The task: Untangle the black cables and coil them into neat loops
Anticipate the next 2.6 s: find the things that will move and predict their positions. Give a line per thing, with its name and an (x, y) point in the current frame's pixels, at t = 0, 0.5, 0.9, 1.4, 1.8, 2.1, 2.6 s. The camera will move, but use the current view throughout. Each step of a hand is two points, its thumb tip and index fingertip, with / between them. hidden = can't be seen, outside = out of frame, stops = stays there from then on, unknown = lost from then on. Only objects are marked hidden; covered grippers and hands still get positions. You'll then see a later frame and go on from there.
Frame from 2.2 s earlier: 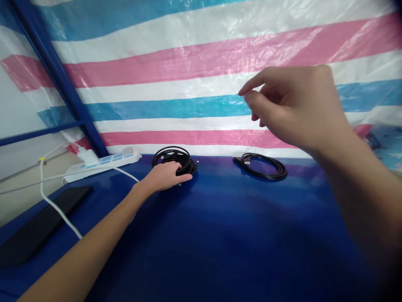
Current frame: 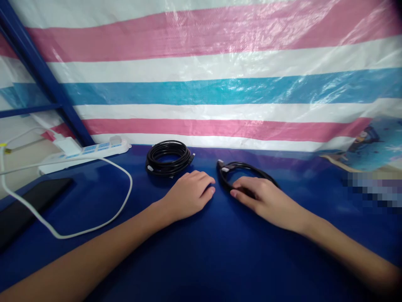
black HDMI cable: (247, 175) (234, 225) (245, 220) (246, 215) (236, 204) (236, 206) (231, 203)
left hand: (215, 187)/(215, 186) (211, 189)/(214, 188) (227, 196)/(230, 203) (220, 195)/(219, 195) (210, 176)/(205, 161) (209, 182)/(206, 163) (210, 193)/(212, 185)
right hand: (231, 190)/(232, 195) (230, 191)/(227, 179) (241, 185)/(234, 173) (256, 159)/(239, 162) (242, 173)/(235, 169) (242, 174)/(238, 166) (223, 243)/(236, 236)

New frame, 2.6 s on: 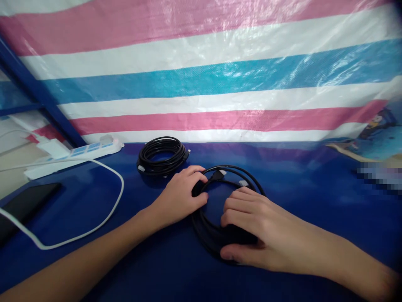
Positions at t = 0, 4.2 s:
black HDMI cable: (227, 210) (252, 211)
left hand: (207, 193)/(209, 185) (199, 197)/(224, 206)
right hand: (221, 253)/(236, 243) (238, 219)/(267, 227)

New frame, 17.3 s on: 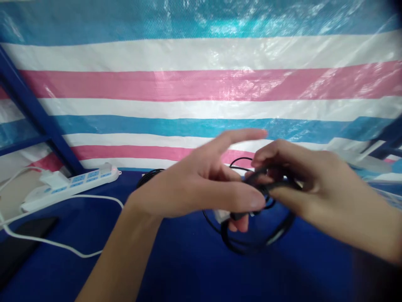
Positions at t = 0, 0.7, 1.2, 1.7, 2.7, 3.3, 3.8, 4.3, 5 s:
black HDMI cable: (259, 210) (243, 173) (247, 177) (233, 194) (229, 154) (222, 167) (225, 177) (250, 148) (230, 157)
left hand: (264, 198)/(267, 139) (236, 158)/(237, 123) (238, 155)/(235, 142) unknown

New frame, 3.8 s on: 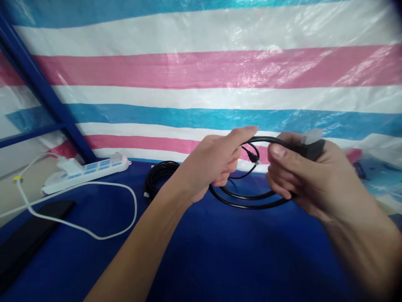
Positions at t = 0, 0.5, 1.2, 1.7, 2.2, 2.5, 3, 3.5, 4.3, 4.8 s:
black HDMI cable: (252, 172) (278, 140) (256, 150) (253, 175) (248, 177) (251, 162) (245, 159) (241, 162) (239, 178) (249, 167)
left hand: (259, 125)/(227, 158) (219, 148)/(230, 157) (265, 140)/(243, 164) (278, 164)/(244, 173) (264, 136)/(243, 159) (217, 113)/(196, 144) (239, 138)/(212, 154) (245, 141)/(226, 156) (248, 150)/(239, 148) (247, 147)/(253, 150)
right hand: (262, 152)/(277, 165) (310, 116)/(330, 149) (263, 136)/(285, 155) (268, 152)/(268, 151) (260, 153)/(265, 159) (285, 132)/(257, 139) (247, 150)/(246, 150) (241, 153)/(249, 171) (239, 160)/(249, 174) (257, 146)/(277, 159)

